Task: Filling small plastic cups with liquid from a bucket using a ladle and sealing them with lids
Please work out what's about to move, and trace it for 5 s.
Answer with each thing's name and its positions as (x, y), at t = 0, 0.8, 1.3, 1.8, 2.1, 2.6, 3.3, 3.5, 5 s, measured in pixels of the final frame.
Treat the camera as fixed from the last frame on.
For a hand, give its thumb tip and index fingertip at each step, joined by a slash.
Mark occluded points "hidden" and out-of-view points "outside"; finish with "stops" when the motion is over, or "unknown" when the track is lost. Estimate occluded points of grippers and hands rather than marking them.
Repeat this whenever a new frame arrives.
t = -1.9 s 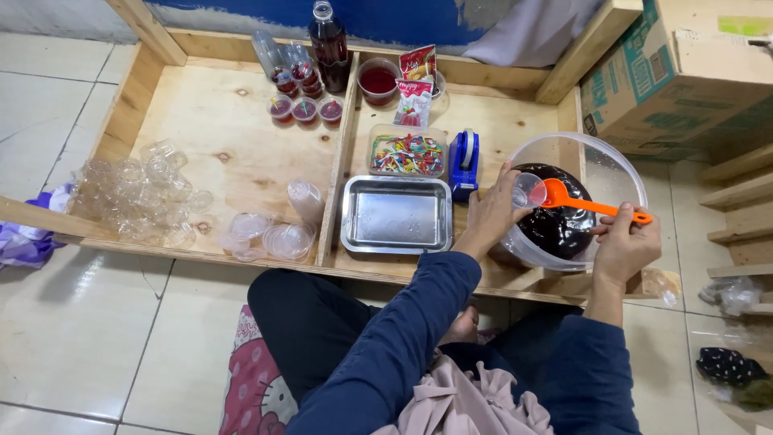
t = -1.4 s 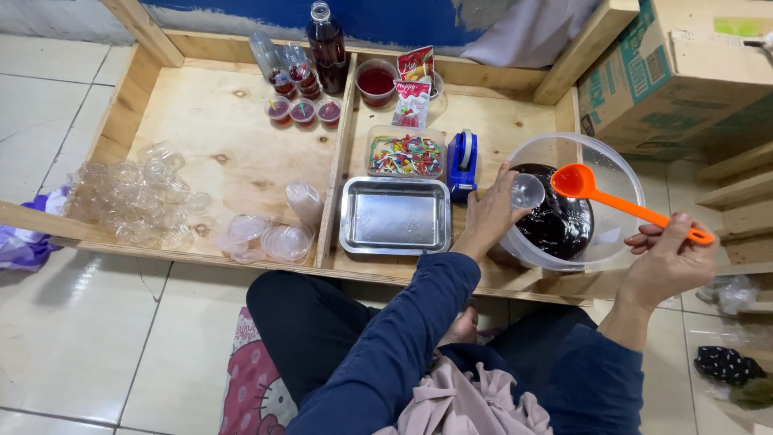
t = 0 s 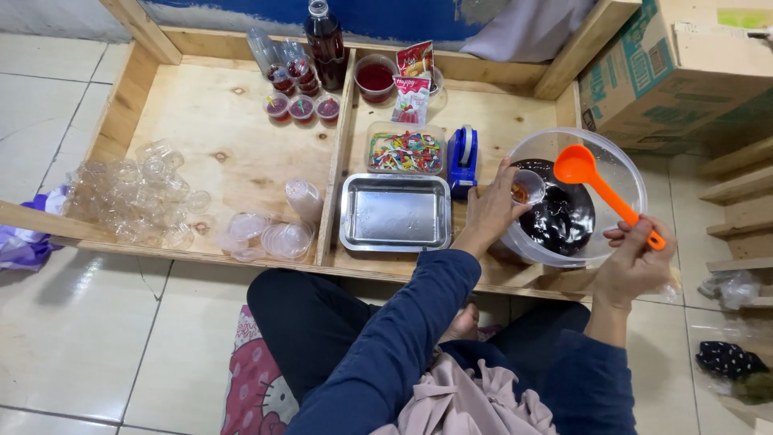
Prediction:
orange plastic ladle: (601, 188) (585, 207) (610, 199) (585, 197) (573, 196) (587, 199) (594, 209) (604, 205) (584, 195)
right hand: (647, 221)/(644, 218) (634, 213)/(635, 217) (683, 225)/(674, 225) (640, 233)/(638, 228) (614, 242)/(617, 238) (621, 214)/(621, 210) (649, 215)/(644, 221) (669, 218)/(664, 223) (624, 248)/(627, 243)

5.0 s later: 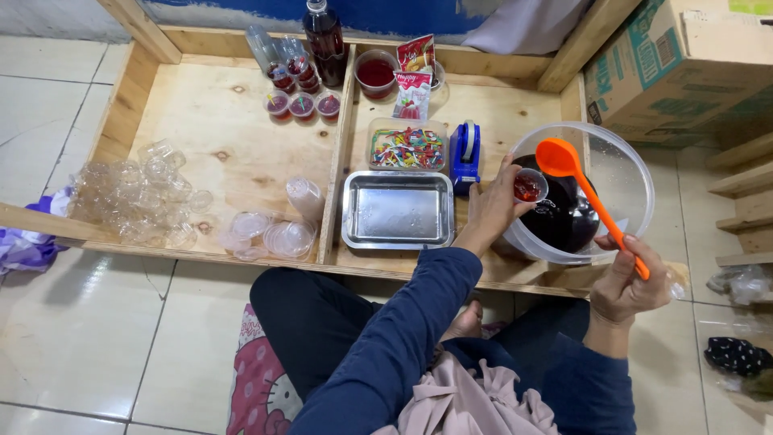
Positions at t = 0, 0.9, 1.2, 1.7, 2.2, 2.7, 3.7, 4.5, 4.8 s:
orange plastic ladle: (587, 190) (592, 206) (612, 197) (596, 194) (601, 193) (591, 192) (543, 181) (437, 233) (437, 228)
small clear plastic cup: (529, 186) (529, 186) (527, 187) (526, 187) (527, 186) (535, 175) (445, 179) (405, 222) (406, 217)
left hand: (533, 207)/(518, 170) (533, 206)/(519, 168) (531, 205)/(517, 169) (531, 207)/(516, 168) (534, 208)/(519, 168) (550, 194)/(526, 155) (456, 196)/(434, 164) (410, 231)/(390, 207) (410, 226)/(391, 202)
right hand: (629, 244)/(631, 239) (641, 216)/(637, 216) (682, 228)/(673, 224) (650, 233)/(648, 227) (656, 237)/(656, 228) (598, 229)/(597, 222) (577, 239)/(577, 225) (432, 282)/(431, 265) (429, 283)/(431, 262)

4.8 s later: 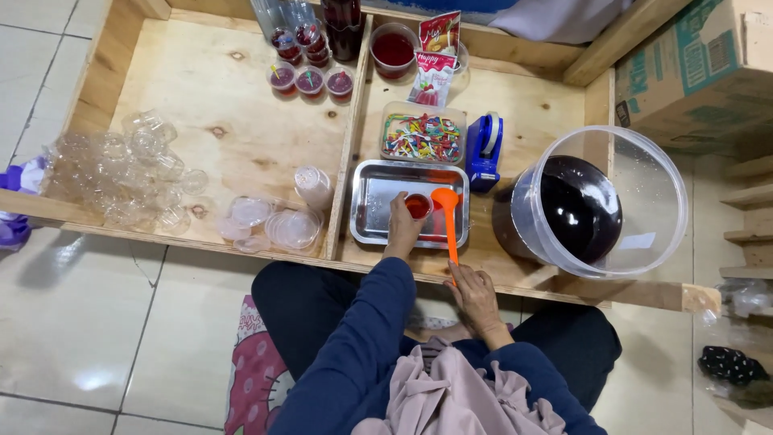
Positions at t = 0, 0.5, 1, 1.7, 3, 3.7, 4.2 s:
round clear plastic lid: hidden hidden hidden hidden (356, 226) (430, 210) (422, 205)
left hand: (424, 219)/(406, 192) (420, 222)/(404, 193) (379, 225)/(383, 211) (298, 230)/(282, 215) (348, 237)/(344, 236) (404, 228)/(405, 214) (413, 218)/(410, 196)
right hand: (444, 281)/(448, 260) (445, 272)/(453, 248) (385, 233)/(381, 217) (313, 240)/(314, 233) (378, 217)/(370, 213) (445, 206)/(443, 194) (434, 199)/(430, 184)

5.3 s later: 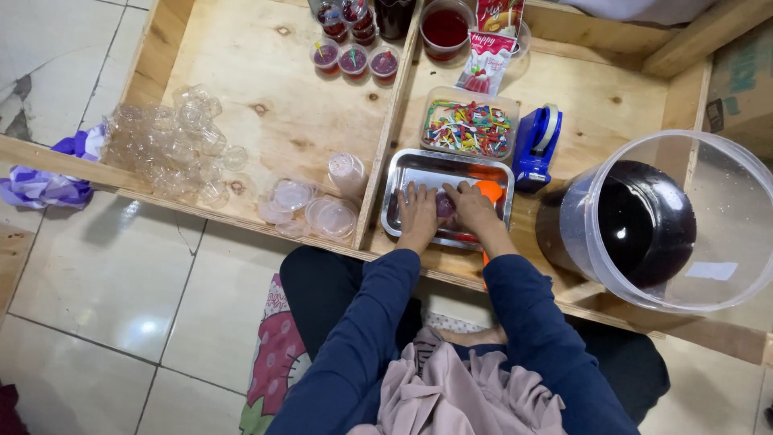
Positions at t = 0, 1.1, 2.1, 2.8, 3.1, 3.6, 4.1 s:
left hand: (443, 219)/(434, 190) (439, 217)/(444, 190) (433, 211)/(432, 197) (426, 203)/(439, 191) (436, 219)/(440, 190) (434, 204)/(439, 193) (436, 194)/(442, 190)
right hand: (451, 221)/(444, 186) (451, 221)/(455, 190) (452, 220)/(443, 187) (446, 219)/(455, 188) (452, 223)/(462, 184) (456, 225)/(449, 187) (445, 228)/(454, 191)

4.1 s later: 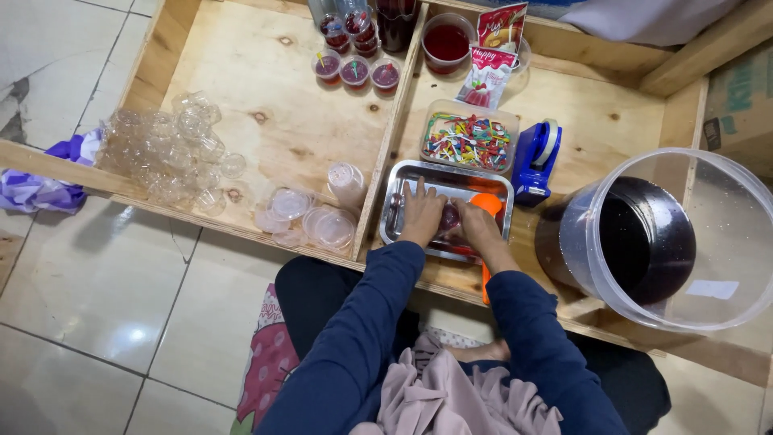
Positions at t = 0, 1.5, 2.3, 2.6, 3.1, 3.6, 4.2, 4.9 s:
left hand: (436, 206)/(442, 202) (434, 226)/(438, 209) (445, 236)/(442, 205) (444, 234)/(445, 205) (436, 216)/(446, 203) stops
right hand: (445, 240)/(454, 203) (458, 238)/(451, 207) (468, 230)/(467, 200) (463, 229)/(462, 204) (457, 229)/(465, 205) (460, 230)/(467, 203) (453, 233)/(453, 213) (457, 213)/(456, 211)

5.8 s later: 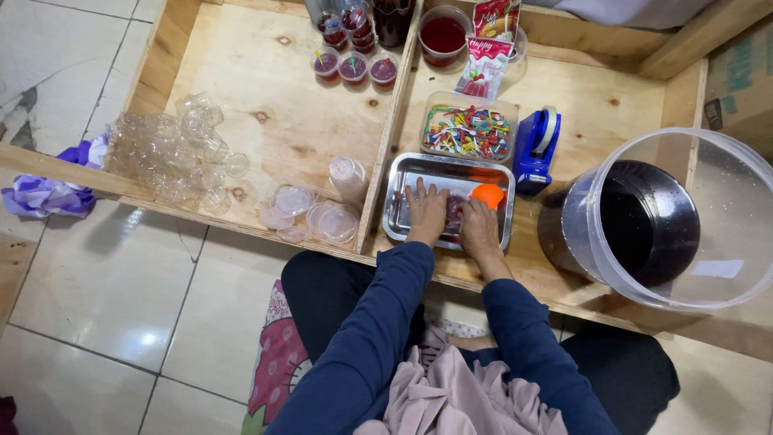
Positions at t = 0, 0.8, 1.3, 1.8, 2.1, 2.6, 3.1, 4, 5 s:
left hand: (437, 203)/(447, 194) (437, 206)/(447, 193) (437, 204)/(447, 194) (439, 204)/(448, 193) (441, 208)/(448, 192) (438, 205)/(447, 194) (437, 206)/(447, 192) (451, 210)/(454, 197) (451, 214)/(454, 202)
right hand: (459, 214)/(460, 209) (458, 214)/(460, 211) (459, 209)/(464, 207) (458, 208)/(464, 207) (460, 211)/(464, 209) (460, 211)/(464, 216) (465, 201)/(468, 207) (471, 146)/(473, 143) (478, 139)/(475, 134)

